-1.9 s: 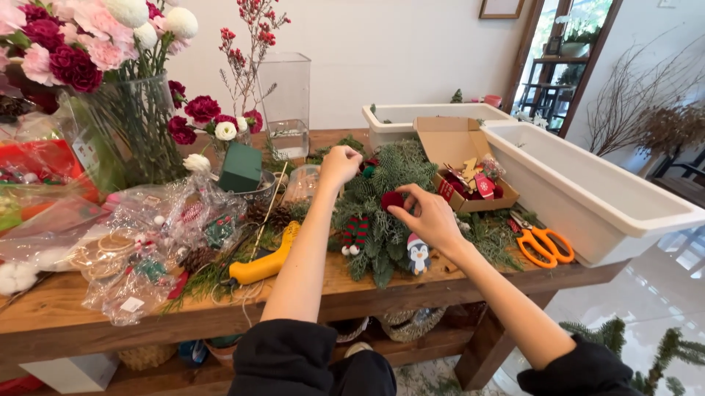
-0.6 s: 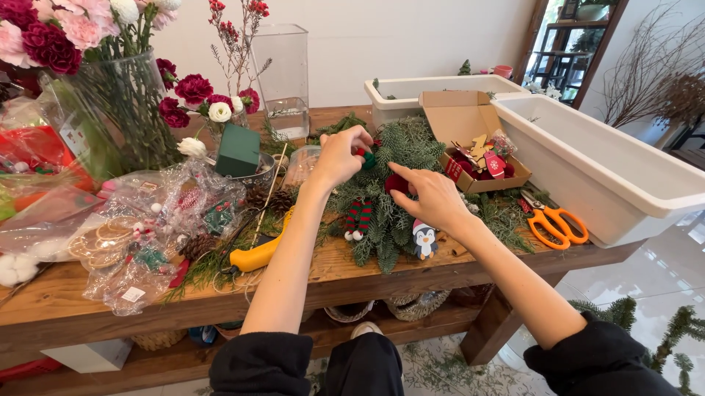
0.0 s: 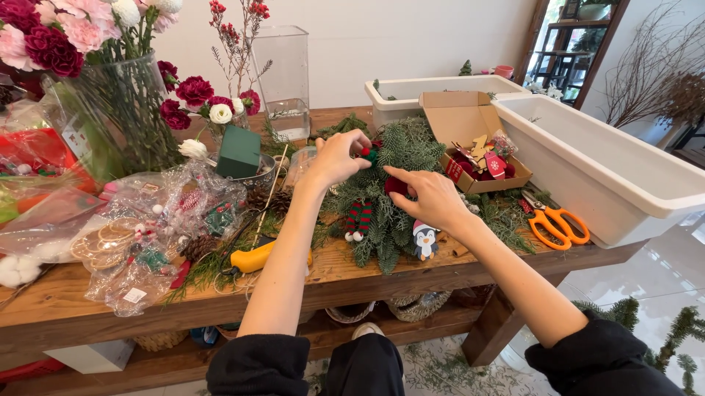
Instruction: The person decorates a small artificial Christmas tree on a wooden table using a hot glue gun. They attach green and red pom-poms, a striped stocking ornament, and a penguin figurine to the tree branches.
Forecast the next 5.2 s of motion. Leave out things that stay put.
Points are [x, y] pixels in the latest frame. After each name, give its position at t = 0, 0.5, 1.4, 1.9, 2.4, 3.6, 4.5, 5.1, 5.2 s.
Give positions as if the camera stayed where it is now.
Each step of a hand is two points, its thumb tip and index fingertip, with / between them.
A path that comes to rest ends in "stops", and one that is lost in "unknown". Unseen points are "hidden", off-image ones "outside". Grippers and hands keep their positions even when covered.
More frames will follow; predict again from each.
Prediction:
left hand: [371, 167]/[371, 150] [371, 155]/[377, 155] [369, 168]/[375, 158] [372, 165]/[372, 147] [385, 168]/[384, 159] [402, 195]/[395, 182] [337, 191]/[334, 192] [444, 295]/[444, 286] [397, 242]/[398, 231]
right hand: [392, 195]/[387, 171] [393, 197]/[392, 167] [394, 196]/[392, 167] [399, 196]/[397, 174] [413, 184]/[406, 177] [486, 319]/[480, 309] [497, 321]/[488, 315] [471, 322]/[463, 309] [465, 303]/[460, 280]

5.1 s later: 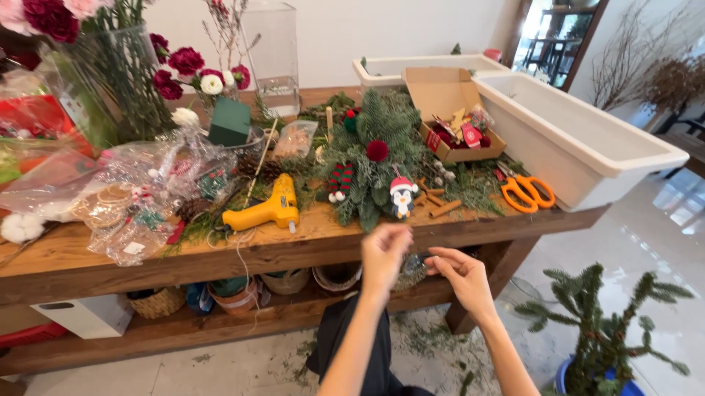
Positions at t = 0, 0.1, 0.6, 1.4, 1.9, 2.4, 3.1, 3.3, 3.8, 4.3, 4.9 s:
left hand: [411, 235]/[412, 228] [370, 188]/[371, 180] [351, 122]/[354, 110] [339, 121]/[354, 98] [348, 122]/[348, 113] [342, 112]/[345, 101] [342, 118]/[343, 107] [339, 117]/[339, 105] [340, 117]/[338, 105] [342, 117]/[336, 105] [348, 122]/[343, 114]
right hand: [434, 259]/[429, 250] [429, 241]/[426, 223] [382, 151]/[376, 135] [364, 137]/[363, 126] [366, 137]/[364, 126] [365, 136]/[364, 125] [347, 112]/[343, 112] [348, 117]/[346, 113] [340, 118]/[347, 117] [346, 125]/[353, 122] [351, 119]/[355, 116]

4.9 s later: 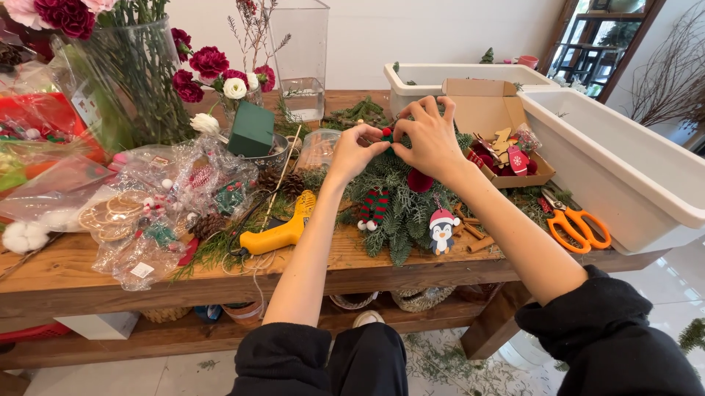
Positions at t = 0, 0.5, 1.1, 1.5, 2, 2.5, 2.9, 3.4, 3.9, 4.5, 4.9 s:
left hand: [391, 147]/[385, 136] [388, 147]/[383, 138] [384, 159]/[382, 150] [392, 160]/[386, 151] [398, 154]/[394, 147] [394, 153]/[391, 151] [394, 150]/[390, 156] [385, 134]/[380, 127] [340, 121]/[335, 119] [332, 221]/[337, 220] [362, 250]/[364, 244]
right hand: [395, 144]/[402, 142] [389, 139]/[393, 130] [383, 137]/[393, 133] [381, 141]/[389, 134] [383, 141]/[389, 134] [381, 137]/[388, 132] [381, 141]/[387, 130] [412, 123]/[409, 111] [463, 149]/[456, 155] [431, 183]/[433, 175] [445, 182]/[443, 177]

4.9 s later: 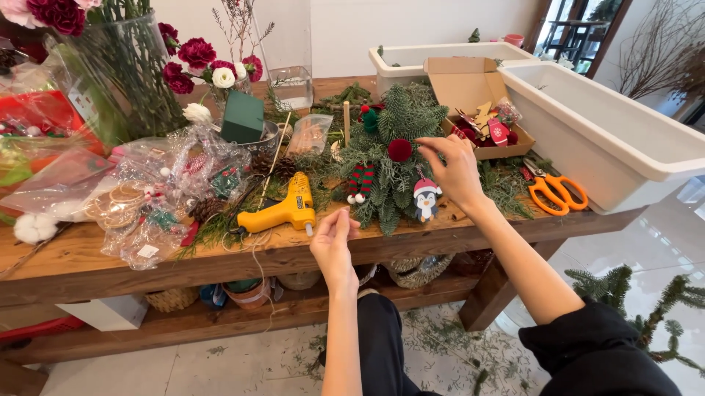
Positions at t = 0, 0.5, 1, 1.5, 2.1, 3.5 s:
left hand: [346, 213]/[348, 208] [441, 256]/[440, 259] [458, 263]/[474, 268] [468, 275]/[473, 294] [459, 281]/[446, 302] [395, 251]/[395, 259]
right hand: [419, 147]/[417, 142] [441, 266]/[438, 262] [472, 273]/[466, 263] [473, 279]/[470, 277] [456, 287]/[457, 286] [430, 241]/[419, 240]

